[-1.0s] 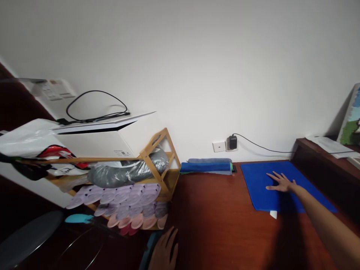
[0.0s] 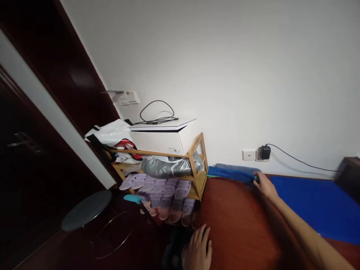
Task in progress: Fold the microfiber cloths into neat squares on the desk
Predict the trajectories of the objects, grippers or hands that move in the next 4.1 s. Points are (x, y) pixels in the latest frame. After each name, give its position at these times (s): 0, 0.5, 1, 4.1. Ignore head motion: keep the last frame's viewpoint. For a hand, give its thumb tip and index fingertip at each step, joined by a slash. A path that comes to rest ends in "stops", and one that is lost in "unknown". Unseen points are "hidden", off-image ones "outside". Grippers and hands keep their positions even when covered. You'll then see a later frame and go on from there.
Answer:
blue cloth with green trim: (232, 175) (253, 263) outside outside
left hand: (207, 242)/(209, 227) (207, 248)/(212, 237) outside unknown
right hand: (256, 182)/(253, 177) outside outside unknown

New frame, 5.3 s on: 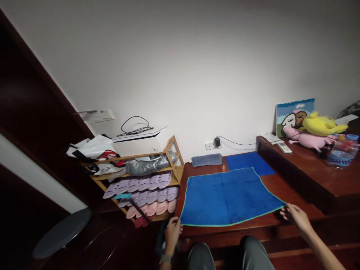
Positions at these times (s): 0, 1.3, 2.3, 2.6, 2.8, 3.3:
left hand: (178, 219)/(179, 219) (196, 208)/(198, 201) (195, 182)/(193, 177) (202, 181)/(200, 175) (222, 184)/(221, 177) (191, 186)/(189, 180)

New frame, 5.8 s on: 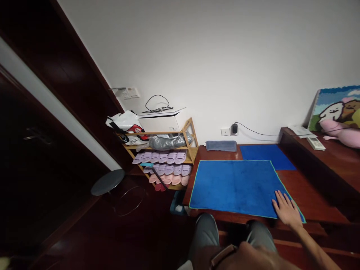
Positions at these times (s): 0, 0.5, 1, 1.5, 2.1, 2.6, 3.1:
right hand: (274, 203)/(276, 192) (274, 204)/(277, 193) (272, 201)/(273, 192) (244, 172)/(243, 167) (254, 165)/(255, 160) (234, 165)/(233, 160) (267, 166)/(268, 161)

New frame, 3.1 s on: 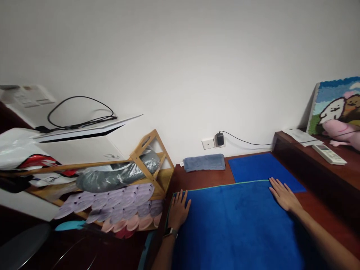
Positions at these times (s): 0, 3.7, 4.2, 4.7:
blue cloth with green trim: (232, 229) (193, 245) (194, 243) outside
right hand: (271, 189)/(270, 179) (170, 200)/(169, 200) (175, 202)/(173, 202) (183, 194)/(186, 193)

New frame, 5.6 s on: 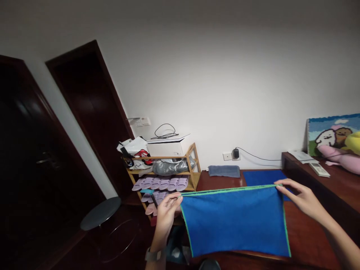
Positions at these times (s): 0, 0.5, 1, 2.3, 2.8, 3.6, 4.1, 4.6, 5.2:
blue cloth with green trim: (235, 221) (248, 244) (229, 219) (227, 219) (227, 219) (225, 218) (223, 219) (225, 220) (230, 222)
left hand: (181, 198)/(179, 197) (177, 221)/(168, 226) (196, 185)/(194, 185) (213, 199)/(211, 192) (215, 207)/(216, 199) (209, 231)/(207, 219) (213, 234)/(215, 230) (211, 229)/(208, 218) (218, 223)/(218, 211)

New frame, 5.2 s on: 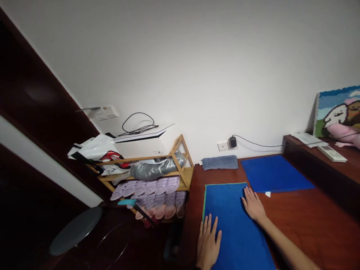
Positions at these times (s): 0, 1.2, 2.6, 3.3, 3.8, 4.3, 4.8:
left hand: (218, 232)/(217, 216) (217, 191)/(215, 184) (217, 193)/(214, 184) (214, 204)/(210, 195) (215, 204)/(211, 194) (237, 215)/(233, 202) (218, 211)/(213, 200)
right hand: (241, 197)/(244, 188) (240, 192)/(242, 184) (240, 199)/(242, 190) (241, 199)/(243, 190) (242, 212)/(244, 201) (243, 213)/(244, 201) (240, 208)/(242, 197)

